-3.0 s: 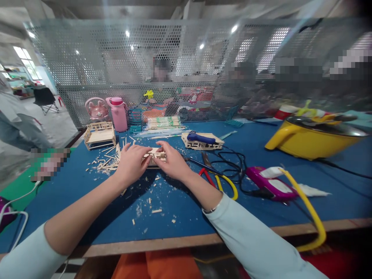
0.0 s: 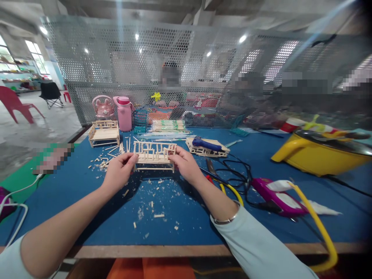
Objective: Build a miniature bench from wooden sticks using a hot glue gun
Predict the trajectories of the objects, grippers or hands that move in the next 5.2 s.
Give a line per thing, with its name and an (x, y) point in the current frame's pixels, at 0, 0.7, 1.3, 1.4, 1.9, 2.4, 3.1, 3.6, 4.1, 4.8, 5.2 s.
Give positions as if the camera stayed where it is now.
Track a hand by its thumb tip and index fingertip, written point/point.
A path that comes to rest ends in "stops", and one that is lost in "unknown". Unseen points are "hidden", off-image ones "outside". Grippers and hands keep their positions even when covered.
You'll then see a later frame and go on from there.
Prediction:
miniature wooden stick bench: (155, 155) (155, 152) (159, 165) (160, 164) (156, 152) (154, 153) (157, 149) stops
left hand: (139, 155)/(139, 161) (126, 144)/(129, 140) (142, 162)/(145, 152) (143, 166)/(148, 158) (148, 170)/(151, 166) (147, 167)/(148, 159) (133, 166)/(139, 153) (155, 177)/(162, 164) (149, 172)/(155, 165) (143, 167)/(147, 155) (142, 164)/(145, 159)
right hand: (169, 155)/(167, 155) (174, 148)/(173, 148) (179, 150)/(178, 148) (180, 149)/(178, 147) (188, 138)/(190, 141) (177, 152)/(178, 154) (178, 158)/(174, 152) (169, 160)/(165, 153) (173, 158)/(171, 148) (166, 161)/(169, 157) (162, 163)/(166, 161)

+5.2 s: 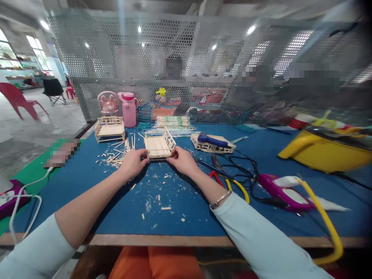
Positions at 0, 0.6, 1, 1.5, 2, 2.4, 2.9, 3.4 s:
miniature wooden stick bench: (160, 145) (146, 139) (145, 131) (160, 146) (164, 148) stops
blue-handled cutting pliers: (205, 164) (205, 164) (205, 164) (205, 164) (205, 164) (185, 161) (203, 121) (207, 129)
left hand: (148, 160)/(151, 155) (133, 139)/(131, 139) (129, 138)/(128, 136) (152, 150)/(151, 149) (127, 149)/(128, 145) (125, 154)/(130, 150) (140, 160)/(145, 153) (135, 146)/(127, 148)
right hand: (168, 159)/(172, 157) (155, 170)/(147, 162) (158, 170)/(152, 169) (196, 157)/(197, 160) (188, 172)/(196, 176) (191, 164)/(191, 161) (213, 130)/(218, 132) (216, 124)/(213, 135)

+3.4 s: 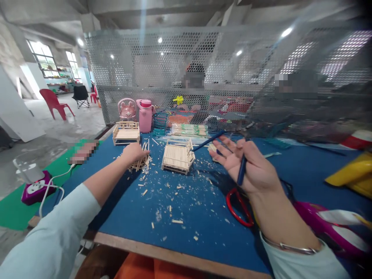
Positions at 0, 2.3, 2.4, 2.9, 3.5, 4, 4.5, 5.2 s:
blue-handled cutting pliers: (230, 145) (212, 175) (209, 177) (207, 176) stops
bunch of long wooden sticks: (145, 150) (138, 139) (136, 140) (155, 151) (157, 134) (159, 141) (161, 148) (137, 148)
left hand: (149, 152)/(141, 154) (129, 144)/(127, 148) (126, 145)/(124, 149) (144, 153)/(141, 156) (149, 147)/(146, 145) (157, 144)/(156, 141) (153, 155)/(151, 152) (127, 144)/(126, 144)
right hand: (240, 138)/(236, 150) (218, 177)/(224, 181) (216, 178)/(220, 182) (217, 177)/(216, 179) (215, 177)/(215, 179) (217, 177)/(216, 179) (215, 176)/(215, 179) (215, 175)/(213, 178)

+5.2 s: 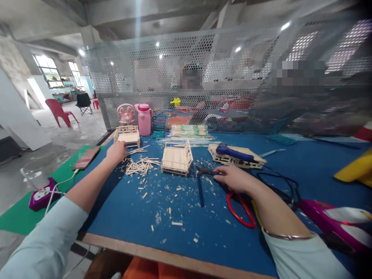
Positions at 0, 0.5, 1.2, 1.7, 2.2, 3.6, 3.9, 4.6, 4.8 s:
blue-handled cutting pliers: (205, 175) (205, 174) (222, 155) (190, 164) (223, 176) (203, 180) stops
bunch of long wooden sticks: (134, 151) (125, 155) stops
left hand: (127, 148)/(126, 147) (131, 157)/(136, 154) (146, 155)/(146, 153) (191, 198)/(188, 209) (137, 180)/(137, 181) (165, 164)/(167, 174) unknown
right hand: (215, 175)/(213, 177) (214, 174)/(212, 173) (234, 160)/(237, 162) (198, 177)/(187, 171) (220, 180)/(227, 180) (172, 169)/(168, 171) (168, 168)/(165, 167) (169, 168)/(165, 166) (174, 171)/(171, 169)

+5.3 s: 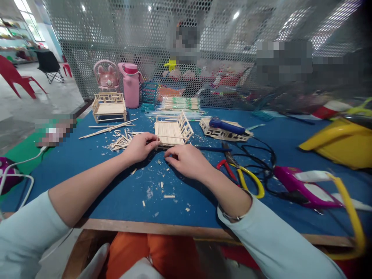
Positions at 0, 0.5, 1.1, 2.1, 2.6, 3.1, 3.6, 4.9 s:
left hand: (159, 142)/(159, 145) (158, 142)/(159, 146) (159, 142)/(159, 146) (161, 143)/(160, 147) (164, 147)/(163, 153) stops
right hand: (168, 158)/(164, 159) (186, 173)/(185, 176) (175, 162)/(171, 163) (174, 153)/(172, 156) (172, 146)/(171, 149) (167, 144)/(166, 146) stops

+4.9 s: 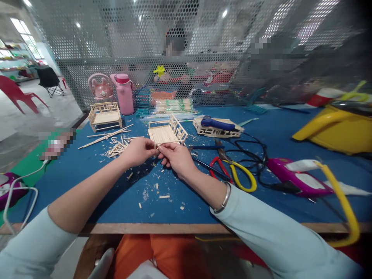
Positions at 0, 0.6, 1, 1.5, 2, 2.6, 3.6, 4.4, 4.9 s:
scissors with red and yellow handles: (229, 165) (229, 165) (229, 165) (229, 165) (229, 165) (229, 165) (224, 165) (255, 185) (211, 188)
short wooden stick piece: (157, 147) (157, 146) (157, 146) (157, 146) (156, 146) (157, 164) (161, 155) (163, 156) (167, 156)
left hand: (158, 150)/(156, 154) (156, 149)/(159, 151) (158, 151)/(158, 151) (158, 149)/(158, 152) (158, 149)/(158, 153) (155, 156)/(156, 155) (159, 156)/(159, 162) (162, 157)/(162, 162) (165, 158)/(164, 163)
right hand: (159, 147)/(158, 149) (158, 146)/(158, 148) (160, 148)/(158, 149) (158, 148)/(158, 148) (157, 147)/(157, 149) (159, 165)/(161, 168) (214, 163)/(219, 163) (261, 189)/(249, 177) (194, 189)/(200, 172)

